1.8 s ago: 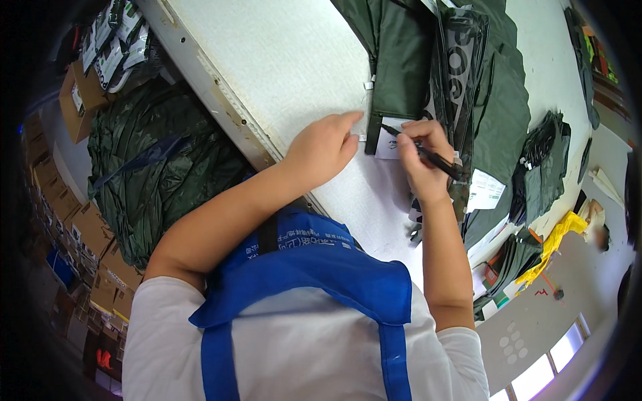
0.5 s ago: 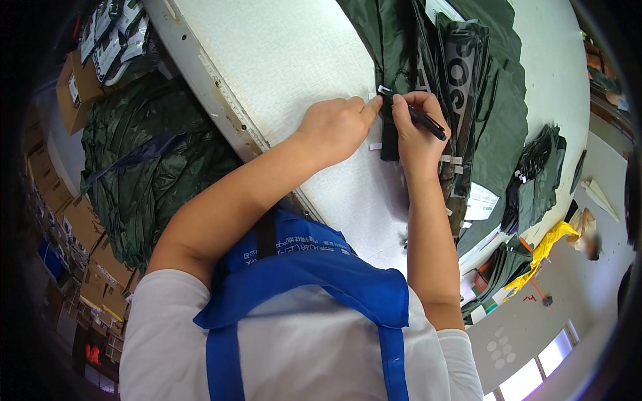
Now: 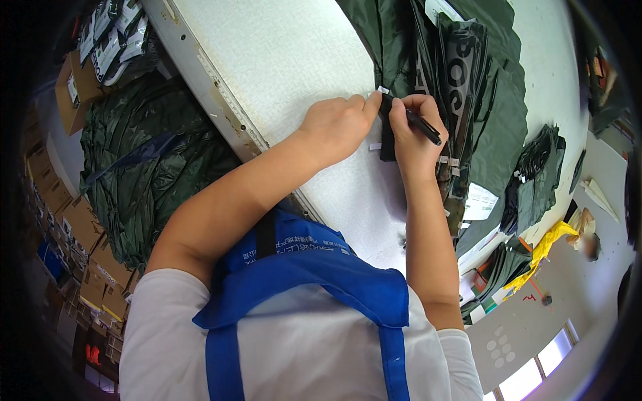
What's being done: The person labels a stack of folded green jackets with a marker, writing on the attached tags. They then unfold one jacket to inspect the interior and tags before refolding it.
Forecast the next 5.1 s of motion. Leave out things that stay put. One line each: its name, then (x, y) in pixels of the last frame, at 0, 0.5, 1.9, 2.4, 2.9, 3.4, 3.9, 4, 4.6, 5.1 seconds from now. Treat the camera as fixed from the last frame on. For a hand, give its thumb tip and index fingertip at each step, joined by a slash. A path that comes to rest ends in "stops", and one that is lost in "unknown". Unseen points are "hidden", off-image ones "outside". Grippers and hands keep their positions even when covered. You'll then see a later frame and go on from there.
black marker pen: (415, 120) (415, 128) (402, 171) (445, 171) (448, 174) (428, 159) (455, 185) (446, 164) (427, 140) (445, 146)
left hand: (359, 117)/(375, 95) (355, 123)/(371, 106) (351, 157)/(367, 148) (369, 141)/(376, 114) (395, 137)/(400, 107) (379, 140)/(380, 121) (417, 175)/(428, 150) (417, 176)/(426, 158) (366, 137)/(383, 115) (369, 126)/(371, 97)
right hand: (394, 102)/(404, 104) (393, 108)/(401, 111) (387, 158)/(396, 159) (422, 143)/(426, 136) (434, 145)/(435, 127) (412, 129)/(417, 115) (434, 151)/(429, 126) (416, 142)/(411, 118) (404, 124)/(414, 124) (418, 119)/(426, 120)

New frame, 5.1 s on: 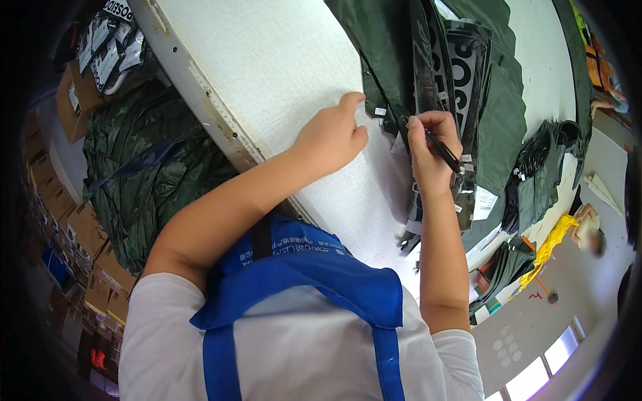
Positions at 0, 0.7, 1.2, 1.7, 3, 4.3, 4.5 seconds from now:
black marker pen: (437, 146) (407, 156) (417, 151) (437, 148) (430, 162) (527, 245) (532, 318)
green fabric pouch with white label: hidden hidden hidden hidden outside hidden (434, 32)
stack of green tagged pouches: (446, 92) (452, 90) (454, 91) (454, 93) (455, 84) (474, 147) (474, 147)
left hand: (360, 128)/(361, 100) (391, 85)/(402, 85) (377, 124)/(389, 110) (383, 112)/(394, 100) (389, 89)/(396, 60) unknown
right hand: (409, 120)/(417, 120) (402, 133)/(403, 118) (413, 128)/(416, 117) (412, 134)/(418, 132) (408, 150)/(405, 134) (535, 218)/(535, 203) (548, 306)/(563, 284)

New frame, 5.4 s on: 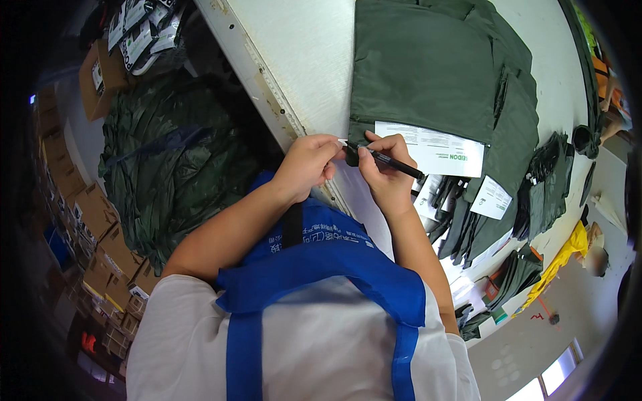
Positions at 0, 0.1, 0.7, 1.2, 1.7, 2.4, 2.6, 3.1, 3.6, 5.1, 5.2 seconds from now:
black marker pen: (385, 159) (384, 160) (414, 178) (434, 237) (440, 261) (510, 279) hidden hidden hidden hidden hidden
small black pen cap: hidden hidden (304, 142) (365, 179) (396, 220) (514, 263) hidden hidden hidden hidden hidden
green fabric pouch with white label: (423, 85) (422, 86) (426, 80) (426, 80) (426, 80) (426, 80) (426, 80) (426, 80) (426, 80) (463, 89) (465, 89)
left hand: (338, 144)/(347, 147) (339, 143)/(347, 148) (316, 143)/(319, 132) (355, 158)/(365, 165) (385, 200)/(379, 206) (426, 193)/(432, 180) (414, 144)/(417, 134) (315, 67)/(321, 58) (289, 68)/(267, 47) (439, 78)/(418, 40) (440, 78)/(419, 42)
right hand: (358, 149)/(373, 150) (358, 149)/(371, 150) (377, 162)/(392, 161) (401, 217)/(426, 217) (398, 240)/(421, 244) (510, 290)/(509, 284) (525, 291)/(524, 291) (543, 272)/(541, 274) (548, 262)/(547, 274) (499, 213)/(506, 227) (496, 218)/(500, 232)

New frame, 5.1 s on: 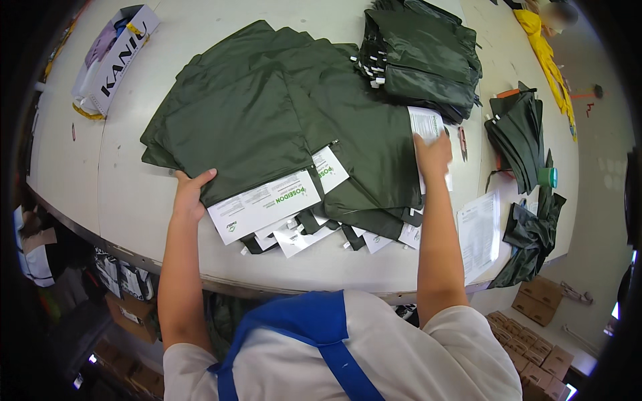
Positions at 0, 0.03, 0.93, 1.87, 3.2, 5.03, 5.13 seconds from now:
green fabric pouch with white label: (241, 140) (241, 138) (264, 38) hidden hidden (48, 146) (48, 146)
stack of green tagged pouches: (311, 130) (313, 131) (287, 92) (276, 104) stops
left hand: (215, 169)/(195, 159) (216, 168)/(197, 159) (231, 62)/(205, 48) (263, 341)/(242, 337) unknown
right hand: (414, 136)/(441, 131) (419, 141)/(444, 139) (323, 115)/(344, 112) (251, 238)/(243, 220) (146, 400)/(110, 356) unknown

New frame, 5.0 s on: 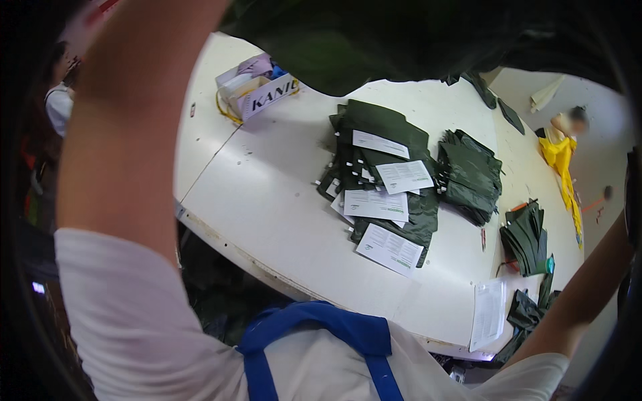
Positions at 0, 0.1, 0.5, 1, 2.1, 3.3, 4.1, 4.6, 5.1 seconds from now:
green hooded jacket with mesh lining: (401, 40) (419, 49) (353, 178) (346, 193) (345, 208) (351, 218) stops
right hand: (605, 112)/(599, 102) (591, 168)/(587, 159) (351, 292)/(361, 280) (356, 303)/(343, 289) (344, 279)/(338, 271) (399, 293)/(404, 282) (331, 301)/(337, 277) (383, 241)/(383, 233) (371, 287)/(380, 270)

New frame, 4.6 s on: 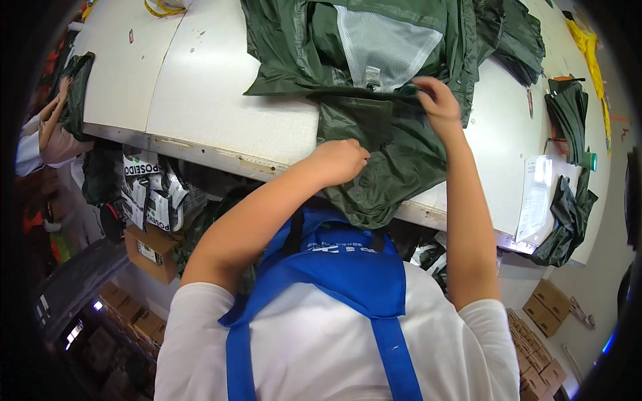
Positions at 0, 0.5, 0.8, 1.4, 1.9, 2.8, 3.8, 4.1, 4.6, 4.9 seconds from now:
green hooded jacket with mesh lining: (369, 58) (370, 61) (371, 57) (366, 59) (371, 49) (367, 42) (367, 34) (352, 43) stops
left hand: (353, 166)/(367, 155) (355, 156)/(374, 136) (353, 134)/(360, 106) (345, 144)/(357, 124) (357, 157)/(361, 147) (360, 132)/(364, 119) (346, 93)/(347, 76) (320, 103)/(321, 100) (372, 122)/(383, 106) (372, 108)/(387, 98)
right hand: (420, 95)/(419, 84) (411, 164)/(422, 138) (357, 178)/(361, 132) (382, 163)/(393, 150) (378, 171)/(382, 151) (384, 128)/(390, 109) (401, 111)/(403, 97) (408, 129)/(403, 119) (395, 117)/(396, 108) (402, 107)/(401, 98)

